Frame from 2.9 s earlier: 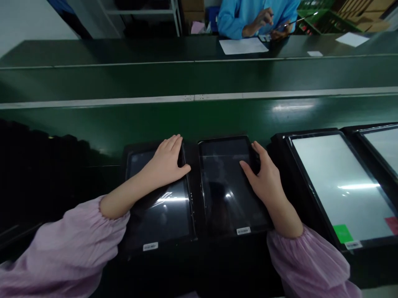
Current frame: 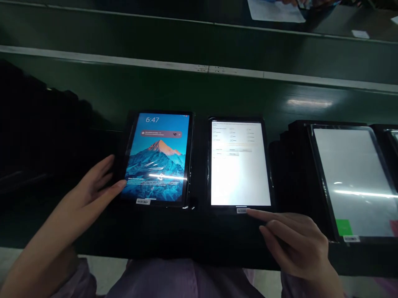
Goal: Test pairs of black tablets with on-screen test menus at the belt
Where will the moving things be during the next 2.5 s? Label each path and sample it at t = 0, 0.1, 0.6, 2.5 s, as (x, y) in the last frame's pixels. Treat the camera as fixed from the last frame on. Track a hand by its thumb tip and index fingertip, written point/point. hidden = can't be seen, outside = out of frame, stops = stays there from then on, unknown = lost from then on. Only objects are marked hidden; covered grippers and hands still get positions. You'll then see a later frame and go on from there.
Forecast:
left hand: (124, 178)/(110, 153) (130, 182)/(113, 157) (125, 160)/(105, 141) (127, 188)/(105, 153)
right hand: (264, 220)/(265, 241) (262, 217)/(263, 238) (263, 213)/(263, 232) (226, 210)/(232, 233)

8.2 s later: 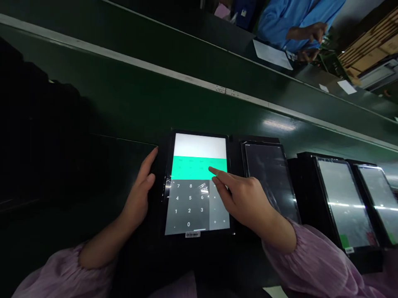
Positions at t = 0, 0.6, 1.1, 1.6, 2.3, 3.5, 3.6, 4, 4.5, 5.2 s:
left hand: (155, 166)/(155, 149) (170, 174)/(154, 149) (177, 178)/(153, 149) (168, 176)/(154, 150) (166, 169)/(156, 145) (171, 151)/(167, 133) (170, 150)/(168, 133) (168, 149)/(168, 134) (188, 158)/(166, 130) unknown
right hand: (218, 176)/(209, 169) (225, 179)/(215, 180) (232, 177)/(220, 169) (230, 176)/(220, 170) (277, 170)/(264, 175) (300, 204)/(298, 198) (279, 213)/(275, 217) (280, 205)/(272, 213) (295, 189)/(288, 197) (285, 168)/(271, 173)

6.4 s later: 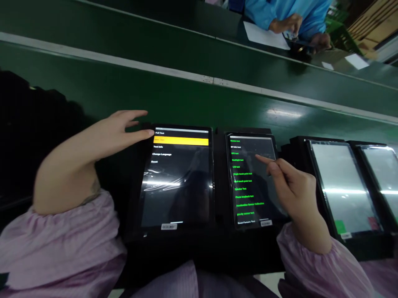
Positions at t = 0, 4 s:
right hand: (268, 163)/(255, 168) (295, 174)/(306, 150)

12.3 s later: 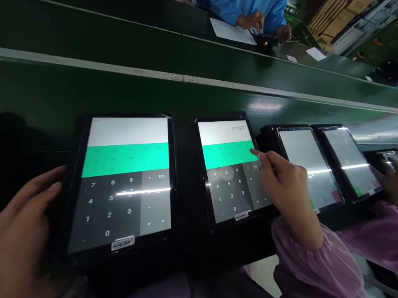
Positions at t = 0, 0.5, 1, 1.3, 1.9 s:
right hand: (261, 154)/(262, 176) (248, 154)/(243, 165) (131, 169)/(145, 174) (146, 154)/(162, 167) (103, 206)/(107, 195)

